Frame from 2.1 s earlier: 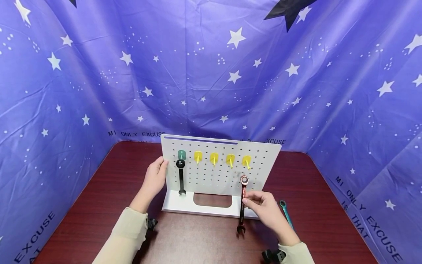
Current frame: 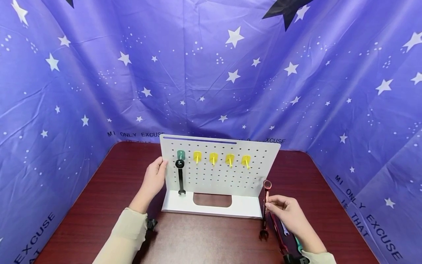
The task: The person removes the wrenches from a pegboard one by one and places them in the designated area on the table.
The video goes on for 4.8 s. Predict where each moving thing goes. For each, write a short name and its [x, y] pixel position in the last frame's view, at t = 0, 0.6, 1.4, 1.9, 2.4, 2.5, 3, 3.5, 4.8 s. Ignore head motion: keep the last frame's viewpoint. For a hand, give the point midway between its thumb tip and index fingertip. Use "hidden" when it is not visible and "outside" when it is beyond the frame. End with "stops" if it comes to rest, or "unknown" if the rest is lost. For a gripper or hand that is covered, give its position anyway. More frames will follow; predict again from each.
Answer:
large red wrench: [266, 210] [274, 212] [283, 214] [290, 217] [294, 220] [295, 221] [298, 224] [302, 226] [302, 227]
right hand: [269, 204] [278, 206] [287, 208] [293, 211] [297, 214] [297, 216] [300, 218] [303, 221] [304, 223]

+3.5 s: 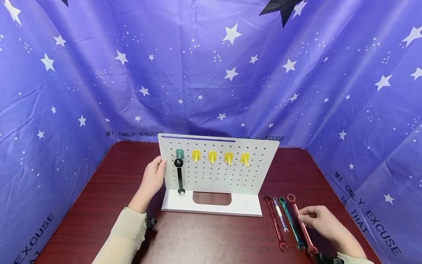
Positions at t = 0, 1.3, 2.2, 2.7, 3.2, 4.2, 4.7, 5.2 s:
right hand: [303, 219] [303, 220] [302, 221] [304, 220] [301, 212] [283, 198] [270, 196] [256, 198]

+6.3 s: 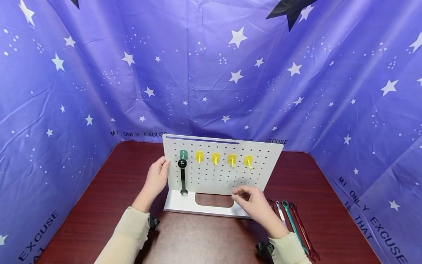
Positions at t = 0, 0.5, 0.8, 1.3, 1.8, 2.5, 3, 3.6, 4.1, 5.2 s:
right hand: [235, 198] [229, 197] [226, 196] [221, 194] [214, 191] [206, 189] [201, 188] [195, 184] [191, 180] [184, 178]

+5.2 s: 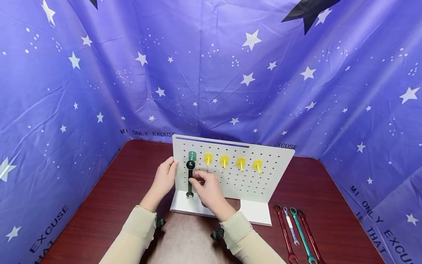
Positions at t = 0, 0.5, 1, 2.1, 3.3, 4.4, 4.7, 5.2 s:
black wrench: [190, 180] [191, 185] [191, 188] [188, 193] [197, 197] [211, 204] [214, 204] [219, 206]
right hand: [192, 179] [193, 182] [192, 185] [190, 189] [199, 194] [213, 200] [216, 199] [221, 201]

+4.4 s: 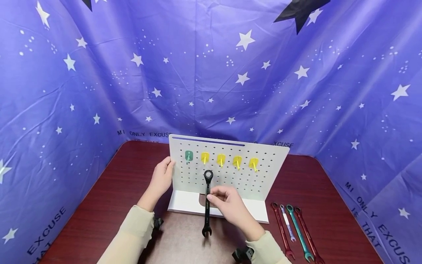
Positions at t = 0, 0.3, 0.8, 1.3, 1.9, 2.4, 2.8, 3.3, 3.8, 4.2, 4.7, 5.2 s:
black wrench: [208, 202] [211, 203] [216, 204] [221, 206] [225, 205] [229, 207] [234, 208] [239, 209] [243, 208] [248, 207] [254, 209] [260, 211]
right hand: [210, 198] [213, 198] [218, 200] [223, 201] [227, 200] [232, 201] [236, 202] [241, 203] [246, 202] [252, 202] [257, 204] [263, 204]

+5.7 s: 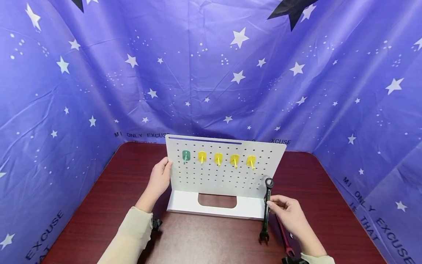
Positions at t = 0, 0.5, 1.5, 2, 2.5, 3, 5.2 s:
black wrench: [266, 210] [276, 212] [297, 220] [306, 223] [313, 228] [317, 232] [319, 233]
right hand: [270, 202] [280, 204] [301, 213] [310, 216] [315, 222] [317, 223] [322, 223]

